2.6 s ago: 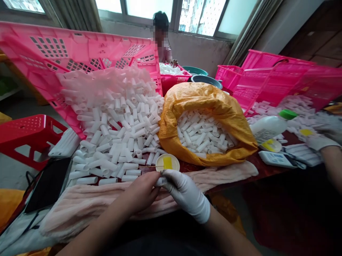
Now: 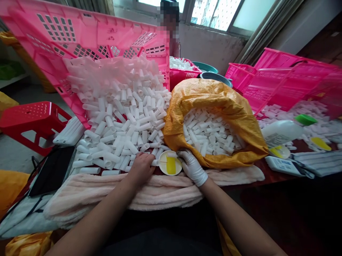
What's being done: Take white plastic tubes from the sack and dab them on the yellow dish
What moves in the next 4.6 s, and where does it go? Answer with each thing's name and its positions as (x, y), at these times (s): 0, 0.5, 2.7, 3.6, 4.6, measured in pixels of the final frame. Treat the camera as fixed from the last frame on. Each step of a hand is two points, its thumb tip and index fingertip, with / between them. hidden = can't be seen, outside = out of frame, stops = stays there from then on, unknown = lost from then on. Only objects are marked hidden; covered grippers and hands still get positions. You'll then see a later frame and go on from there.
white plastic tube: hidden hidden hidden (169, 154) (172, 162)
left hand: (152, 164)/(153, 165) (152, 165)/(153, 166) (136, 151)/(137, 142) (153, 162)/(155, 159) (151, 160)/(154, 160)
right hand: (178, 157)/(174, 155) (178, 157)/(175, 151) (238, 179)/(230, 175) (176, 155)/(169, 151) (179, 164)/(172, 159)

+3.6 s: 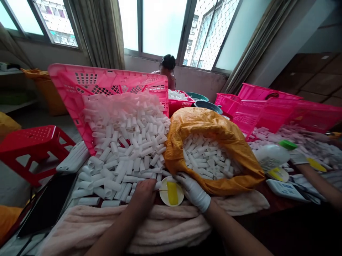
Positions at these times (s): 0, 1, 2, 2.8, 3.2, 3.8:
white plastic tube cap: (158, 186) (157, 184) (159, 192) (221, 231) hidden hidden
white plastic tube: (171, 179) (174, 188) (171, 190) (234, 236) hidden hidden
left hand: (155, 188)/(157, 185) (153, 187)/(156, 186) (159, 195)/(162, 193) (161, 181)/(160, 175) (157, 171)/(156, 167) (155, 192)/(157, 190)
right hand: (178, 181)/(171, 176) (181, 191)/(174, 186) (181, 192)/(178, 187) (233, 226)/(233, 223) (231, 203)/(226, 196) (185, 180)/(182, 176)

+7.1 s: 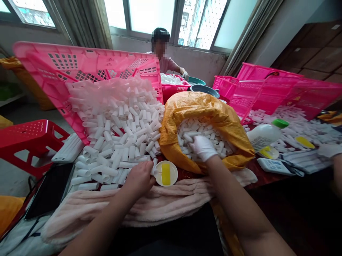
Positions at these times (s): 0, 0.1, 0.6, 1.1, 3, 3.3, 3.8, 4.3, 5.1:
white plastic tube cap: (154, 168) (154, 168) (156, 168) (157, 168) (208, 198) hidden hidden hidden hidden
white plastic tube: (189, 138) (191, 138) (167, 163) (167, 173) (220, 200) hidden hidden hidden hidden
left hand: (150, 174)/(151, 169) (150, 175)/(152, 171) (152, 172)/(152, 172) (153, 171)/(152, 172) (159, 164)/(158, 166) (156, 163)/(153, 165) (156, 162)/(155, 162) (148, 171)/(151, 167) (151, 172)/(150, 173)
right hand: (190, 142)/(192, 142) (188, 145)/(188, 145) (174, 165)/(169, 162) (174, 175)/(168, 171) (221, 193)/(220, 194) (245, 225)/(246, 225) (199, 140)/(195, 138) unknown

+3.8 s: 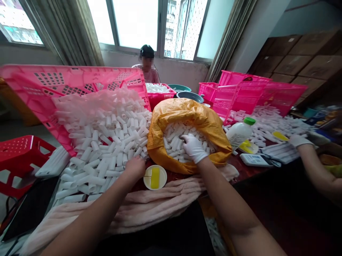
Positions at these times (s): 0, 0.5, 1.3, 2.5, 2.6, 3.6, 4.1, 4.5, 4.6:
white plastic tube cap: hidden (138, 173) (141, 174) (141, 176) (144, 180) hidden hidden hidden hidden
white plastic tube: hidden hidden (154, 170) (153, 172) (149, 176) hidden hidden hidden hidden
left hand: (144, 167)/(144, 167) (137, 177)/(139, 173) (140, 177)/(139, 178) (141, 179)/(144, 175) (148, 183)/(147, 181) (128, 165)/(135, 165) (135, 178)/(137, 175) (139, 178)/(139, 180) (139, 178)/(139, 179)

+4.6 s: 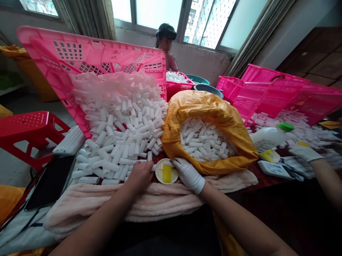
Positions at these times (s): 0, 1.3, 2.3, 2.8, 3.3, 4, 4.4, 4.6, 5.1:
white plastic tube cap: (154, 167) (154, 169) (232, 219) hidden hidden hidden hidden hidden hidden
white plastic tube: (168, 163) (168, 170) (249, 222) hidden hidden hidden hidden hidden hidden
white plastic tube: hidden hidden hidden hidden hidden (169, 166) (167, 172) (166, 175) (167, 167)
left hand: (152, 170)/(152, 171) (154, 172)/(157, 168) (149, 160)/(155, 160) (150, 166)/(149, 165) (147, 171)/(151, 167) (149, 170)/(153, 169) (149, 170)/(152, 169) (149, 170)/(152, 169) (154, 172)/(155, 169)
right hand: (174, 166)/(168, 162) (178, 170)/(177, 163) (244, 218)/(243, 211) (204, 150)/(203, 150) unknown

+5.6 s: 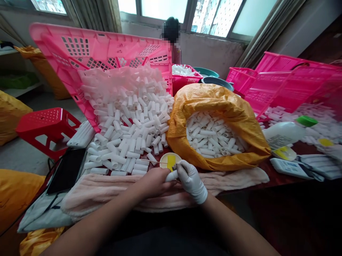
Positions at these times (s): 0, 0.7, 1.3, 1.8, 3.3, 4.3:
white plastic tube cap: hidden hidden (156, 158) (160, 159) (159, 157) (175, 192)
white plastic tube: hidden hidden hidden (174, 156) (168, 170) (183, 189)
left hand: (176, 183)/(170, 183) (151, 159)/(157, 160) (155, 162)/(158, 155) (159, 162)/(159, 161) (159, 161)/(159, 159) (183, 201)/(184, 198)

